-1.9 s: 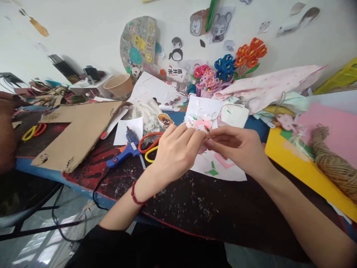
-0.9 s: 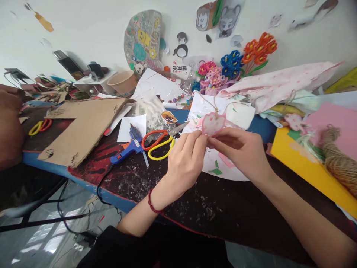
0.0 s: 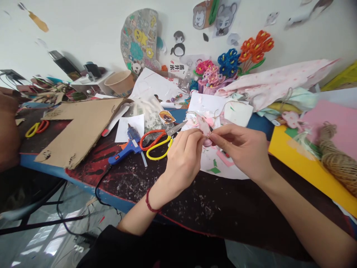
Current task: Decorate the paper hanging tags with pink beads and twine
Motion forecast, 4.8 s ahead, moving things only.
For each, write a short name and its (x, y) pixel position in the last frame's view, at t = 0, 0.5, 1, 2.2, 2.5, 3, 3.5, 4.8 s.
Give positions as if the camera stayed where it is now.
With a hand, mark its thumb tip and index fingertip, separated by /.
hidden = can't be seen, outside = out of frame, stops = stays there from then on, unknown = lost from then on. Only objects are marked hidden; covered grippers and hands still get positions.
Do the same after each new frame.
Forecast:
pink paper tag with twine and bead: (204, 128) (202, 124) (207, 121) (206, 128) (206, 130) (206, 136) (202, 138) (209, 177)
left hand: (203, 140)/(206, 139) (202, 140)/(206, 138) (204, 141)/(210, 139) (204, 141)/(208, 138) (205, 142)/(210, 140) (204, 144)/(210, 143) (200, 142)/(203, 139) (210, 166)/(205, 159)
right hand: (210, 137)/(209, 139) (211, 135)/(212, 136) (216, 137)/(218, 137) (216, 137)/(218, 140) (216, 136)/(216, 139) (214, 138)/(216, 140) (211, 145)/(212, 136) (201, 148)/(201, 147)

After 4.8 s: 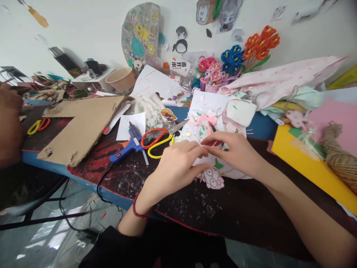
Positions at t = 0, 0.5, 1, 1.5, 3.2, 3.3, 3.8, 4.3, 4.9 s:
pink paper tag with twine and bead: (211, 176) (213, 152) hidden hidden hidden hidden hidden hidden hidden
left hand: (212, 165)/(207, 158) (205, 164)/(201, 170) outside/(260, 17) unknown
right hand: (204, 146)/(203, 146) (232, 118)/(228, 113) (285, 9)/(254, 28) unknown

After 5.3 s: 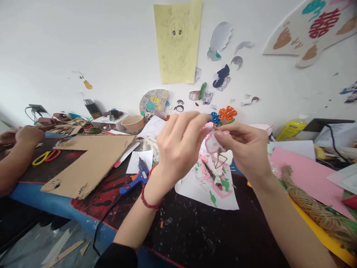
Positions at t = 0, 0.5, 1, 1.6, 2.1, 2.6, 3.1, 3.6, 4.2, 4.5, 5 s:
pink paper tag with twine and bead: (215, 142) (214, 158) (213, 156) (217, 159) (221, 158) (203, 154) (217, 173) (228, 173) stops
scissors with red and yellow handles: (152, 171) (152, 171) (152, 171) (152, 171) (152, 171) (152, 171) (171, 164) (196, 179) (199, 187) stops
left hand: (209, 130)/(212, 121) (206, 142)/(211, 142) (211, 144)/(217, 142) (214, 144)/(219, 147) (178, 158)/(182, 156) (151, 182)/(152, 179) (164, 172)/(163, 171) (191, 189)/(185, 181) (200, 198)/(192, 193) (199, 199)/(191, 196) (199, 198)/(190, 196)
right hand: (215, 134)/(217, 132) (209, 145)/(208, 141) (213, 145)/(212, 140) (217, 146)/(218, 149) (222, 142)/(223, 147) (203, 145)/(204, 143) (219, 168)/(220, 168) (230, 168)/(234, 165) (230, 168)/(236, 163) stops

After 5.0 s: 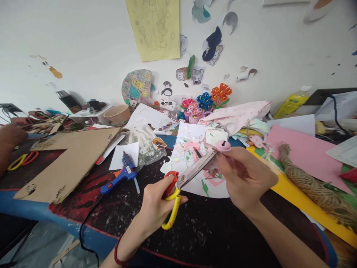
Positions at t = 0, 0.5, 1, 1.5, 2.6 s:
pink paper tag with twine and bead: (214, 164) (212, 162) (207, 159) (206, 157) (213, 150)
scissors with red and yellow handles: (179, 184) (179, 184) (178, 182) (171, 176) (170, 174)
blue hot glue gun: (124, 174) (124, 174) (124, 174) (124, 174) (123, 166)
left hand: (185, 192)/(175, 191) (185, 194)/(175, 192) (183, 190)/(178, 191) (176, 181)/(173, 182) (140, 171)/(136, 167)
right hand: (218, 158)/(221, 149) (217, 158)/(219, 151) (212, 154)/(212, 153) (210, 151)/(209, 150) (215, 142)/(216, 139)

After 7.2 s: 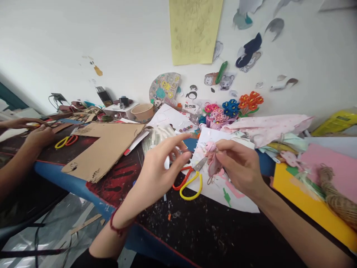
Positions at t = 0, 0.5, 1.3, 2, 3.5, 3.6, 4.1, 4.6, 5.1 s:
pink paper tag with twine and bead: (214, 162) (280, 131) (280, 138) (296, 142) (283, 137) (269, 137) (271, 142) (278, 129) (264, 126)
blue hot glue gun: (158, 181) (165, 169) stops
left hand: (187, 154)/(191, 138) (295, 114)/(298, 103) (305, 117)/(300, 106) (327, 125)/(312, 109) (307, 116)/(313, 106) (298, 114)/(305, 107) (289, 118)/(315, 107) (304, 124)/(298, 107) (286, 112)/(280, 113)
right hand: (217, 156)/(212, 153) (285, 124)/(284, 120) (283, 132)/(286, 126) (291, 133)/(300, 132) (289, 132)/(283, 125) (294, 126)/(279, 121) (288, 117)/(269, 112) (306, 111)/(308, 97) (299, 110)/(292, 101)

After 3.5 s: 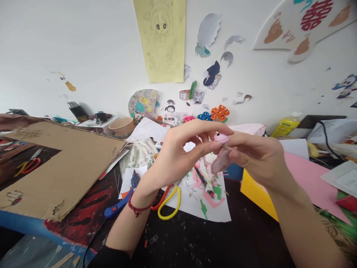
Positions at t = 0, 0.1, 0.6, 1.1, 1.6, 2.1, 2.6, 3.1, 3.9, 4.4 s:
pink paper tag with twine and bead: (221, 159) (214, 158) (217, 162) (221, 150) (212, 147) stops
left hand: (229, 144)/(234, 135) (225, 141)/(232, 134) (224, 142)/(240, 133) (234, 147)/(232, 132) (223, 137)/(222, 135) (227, 138)/(225, 141) (229, 141)/(227, 143) (229, 141)/(224, 144) (232, 140)/(225, 146) (236, 143)/(227, 148)
right hand: (228, 152)/(222, 147) (232, 146)/(221, 143) (225, 140)/(216, 134) (236, 136)/(236, 125) (232, 134)/(228, 126) (232, 135)/(228, 128) (234, 137)/(229, 129) (232, 138)/(228, 129) (234, 138)/(232, 130) (232, 147)/(232, 134)

